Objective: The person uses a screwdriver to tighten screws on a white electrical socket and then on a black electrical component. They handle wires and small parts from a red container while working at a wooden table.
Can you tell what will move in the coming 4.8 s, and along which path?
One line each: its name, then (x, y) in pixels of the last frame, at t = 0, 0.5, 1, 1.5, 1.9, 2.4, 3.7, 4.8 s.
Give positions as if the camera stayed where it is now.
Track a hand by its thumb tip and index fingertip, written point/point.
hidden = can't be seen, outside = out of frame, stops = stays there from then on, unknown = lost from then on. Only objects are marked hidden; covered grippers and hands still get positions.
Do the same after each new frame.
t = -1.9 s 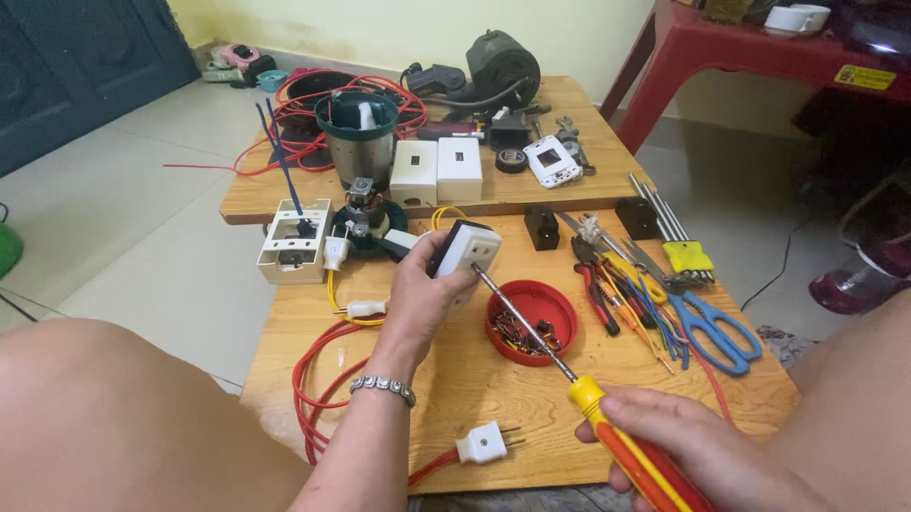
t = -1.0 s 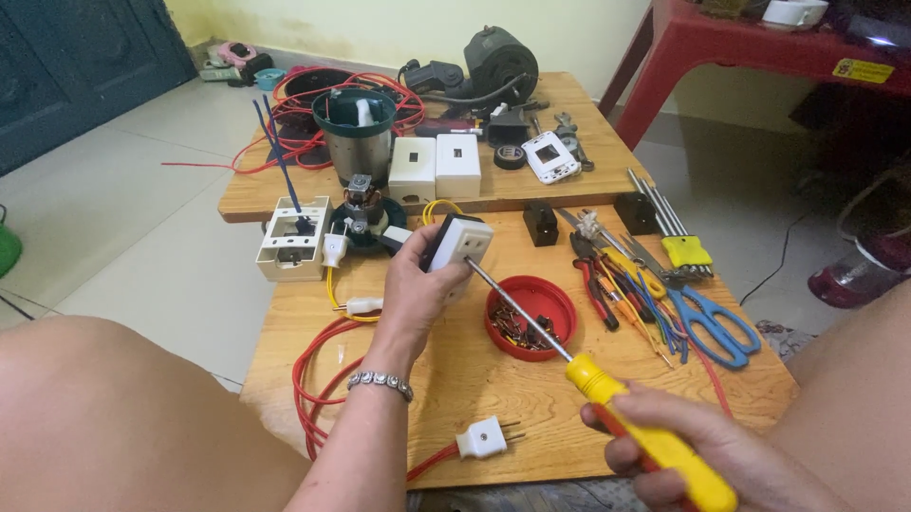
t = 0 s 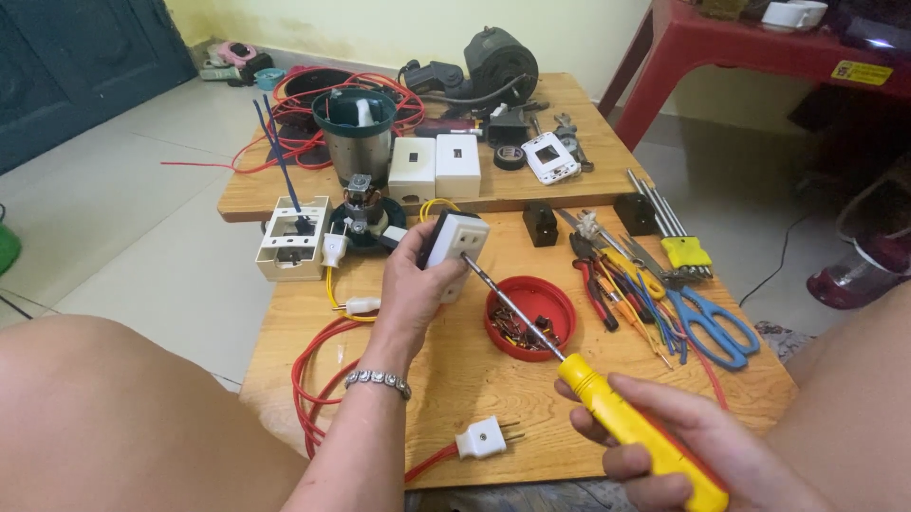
yellow and red screwdriver: (591, 388) (586, 393) (585, 386) (584, 387) (580, 379) (581, 383) (568, 389) (569, 393)
right hand: (624, 379)/(573, 408) (621, 382)/(572, 402) (618, 377)/(580, 411) (603, 394)/(585, 385) (601, 389)/(572, 389) (606, 373)/(566, 415) (574, 405)/(558, 393) (573, 411)/(553, 399)

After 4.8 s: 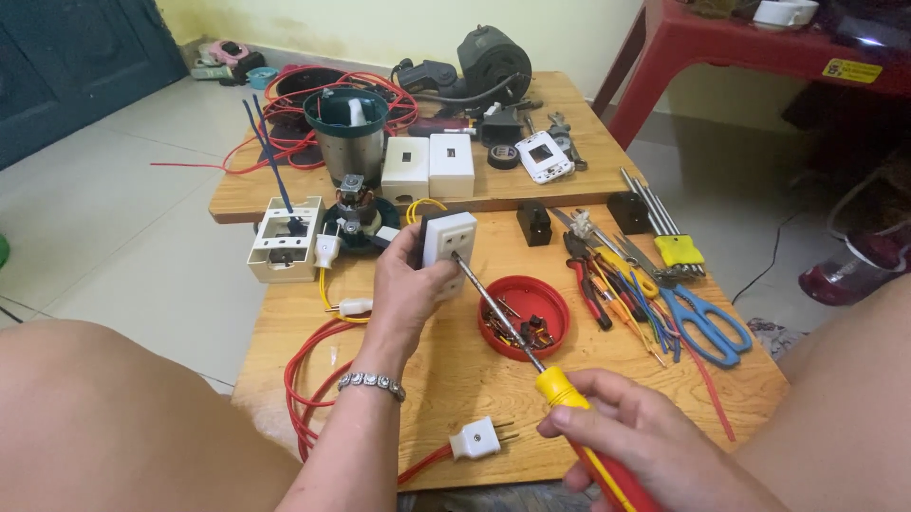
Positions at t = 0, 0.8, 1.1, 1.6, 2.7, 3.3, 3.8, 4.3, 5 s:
white three-outlet socket with black back: (447, 250) (449, 253) (449, 254) (455, 252) (456, 252) (459, 253) (465, 253) (457, 253) (451, 267)
yellow and red screwdriver: (561, 391) (578, 392) (564, 402) (573, 396) (581, 394) (566, 409) (571, 402) (580, 398) (599, 301)
left hand: (451, 270)/(443, 225) (455, 274)/(444, 227) (455, 276)/(449, 232) (456, 277)/(455, 233) (464, 276)/(457, 231) (462, 279)/(461, 235) (467, 280)/(466, 235) (463, 270)/(457, 228) (462, 248)/(429, 235)
right hand: (565, 410)/(545, 397) (602, 372)/(551, 392) (582, 391)/(544, 413) (571, 416)/(566, 405) (587, 362)/(562, 398) (550, 405)/(551, 453) (561, 383)/(546, 436) (581, 355)/(550, 397) (573, 325)/(589, 309)

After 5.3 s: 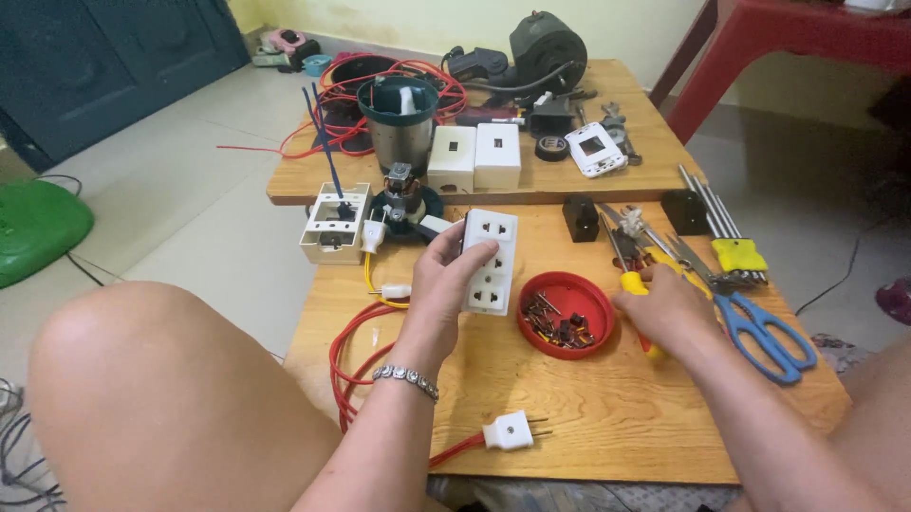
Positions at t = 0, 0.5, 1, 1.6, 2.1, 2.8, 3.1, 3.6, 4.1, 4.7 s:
white three-outlet socket with black back: (488, 262) (478, 285) (478, 251) (402, 248) (394, 250) (396, 250) (394, 250) (404, 272) stops
black electrical component: (579, 219) (579, 219) (579, 219) (579, 219) (579, 219) (579, 219) (579, 219) (579, 219) (582, 220) (522, 306)
left hand: (504, 236)/(468, 221) (508, 254)/(473, 244) (506, 250)/(474, 214) (427, 249)/(371, 232) (429, 253)/(377, 241) (434, 259)/(379, 237) (433, 254)/(391, 228) (522, 259)/(525, 213) (557, 298)/(561, 273) (546, 286)/(547, 268)
right hand: (616, 297)/(642, 281) (616, 294)/(624, 279) (609, 297)/(609, 287) (608, 300)/(604, 294) (606, 299)/(604, 293) (604, 300)/(599, 295) (602, 300)/(597, 293) (596, 277)/(592, 275) (572, 239)/(577, 217) (579, 245)/(573, 247)

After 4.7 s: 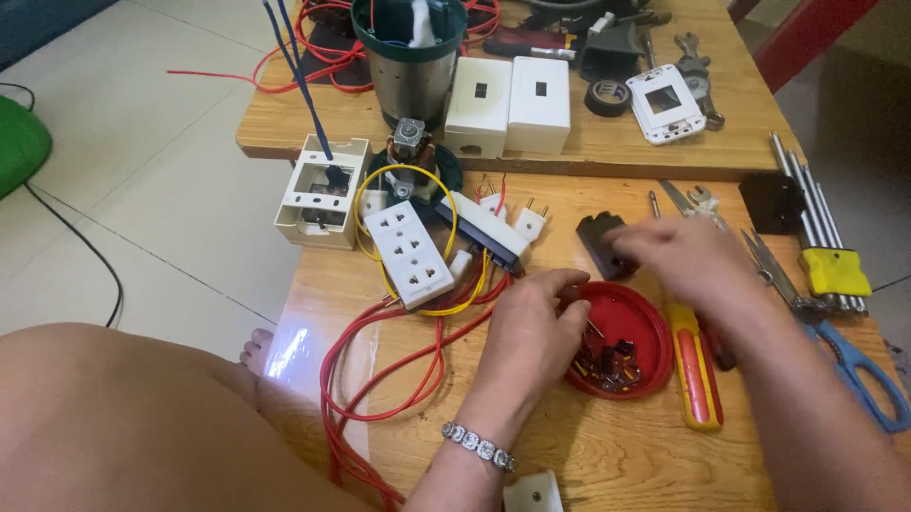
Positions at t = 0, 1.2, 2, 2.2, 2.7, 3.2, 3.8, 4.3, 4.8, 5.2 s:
black electrical component: (772, 202) (663, 195) (605, 320) (628, 381) (669, 489) stops
round red container of small parts: (615, 341) (615, 341) (619, 397) (623, 422) (602, 422) (616, 438) (615, 429) stops
left hand: (579, 309)/(581, 281) (572, 314)/(576, 286) (564, 385)/(543, 356) (572, 421)/(547, 387) (545, 412)/(530, 391) (559, 422)/(538, 402) (557, 427)/(538, 394) (561, 432)/(542, 399) (555, 426)/(539, 395) (556, 424)/(540, 393)
right hand: (622, 245)/(612, 243) (662, 229)/(651, 214) (546, 296)/(578, 294) (616, 303)/(612, 307) (659, 422)/(647, 388) (656, 447)/(628, 428) (685, 452)/(648, 459) (686, 453)/(646, 467) (684, 424)/(625, 391) (663, 432)/(610, 399)

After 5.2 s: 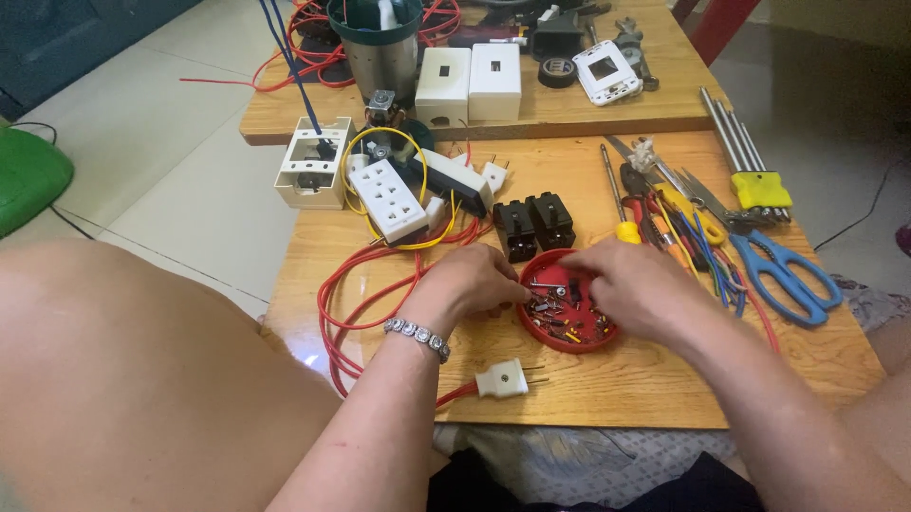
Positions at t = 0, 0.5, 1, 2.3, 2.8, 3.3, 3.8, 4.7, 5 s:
yellow and red screwdriver: (628, 233) (628, 233) (628, 233) (629, 220) (661, 214) (706, 214) (691, 313) (641, 374) (639, 371)
black electrical component: (515, 230) (515, 230) (515, 230) (529, 218) (534, 209) (529, 219) (522, 229) stops
left hand: (521, 300)/(511, 288) (522, 300)/(510, 287) (505, 253)/(490, 244) (523, 234)/(509, 209) (529, 221)/(516, 193) (539, 222)/(518, 198) (502, 214)/(524, 215) (493, 233)/(508, 212) (495, 237)/(510, 211)
right hand: (604, 285)/(565, 276) (572, 292)/(537, 282) (624, 245)/(611, 233) (607, 232)/(639, 209) (652, 231)/(648, 225) (638, 255)/(657, 228) (673, 357)/(647, 360) (648, 406)/(625, 406) (648, 395)/(618, 404)

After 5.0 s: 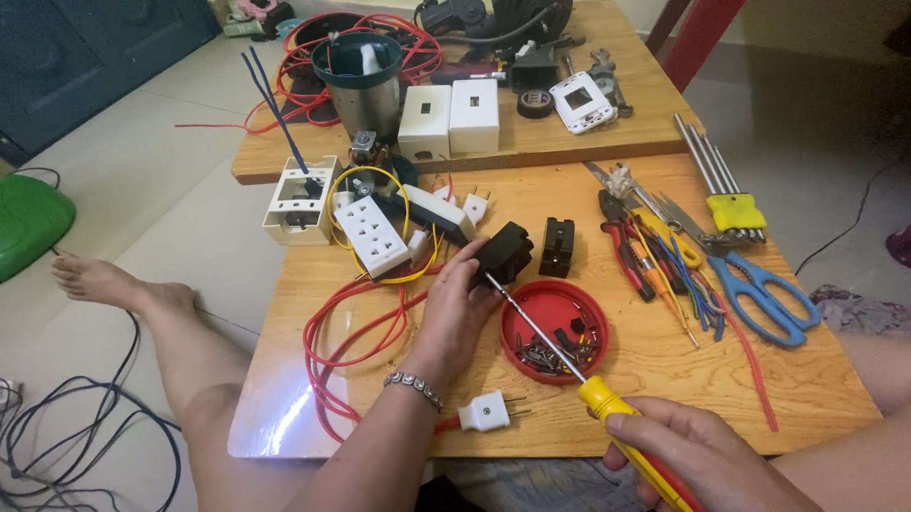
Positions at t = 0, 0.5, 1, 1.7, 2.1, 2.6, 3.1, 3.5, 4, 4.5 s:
yellow and red screwdriver: (601, 398) (605, 400) (619, 391) (625, 389) (621, 394) (629, 378) (637, 366) (634, 362) (635, 360) (628, 360)
left hand: (471, 266)/(486, 239) (481, 257)/(491, 238) (483, 264)/(491, 247) (475, 257)/(488, 239) (477, 258)/(492, 241) (474, 259)/(490, 242) (477, 258)/(490, 242) (485, 261)/(484, 242) (492, 265)/(488, 243) (477, 257)/(488, 250)
right hand: (625, 418)/(599, 428) (631, 404)/(586, 419) (622, 422)/(632, 390) (647, 423)/(623, 374) (640, 432)/(634, 401) (642, 421)/(633, 376) (650, 392)/(643, 360) (652, 405)/(649, 334) (645, 409)/(653, 361) (658, 405)/(652, 365)

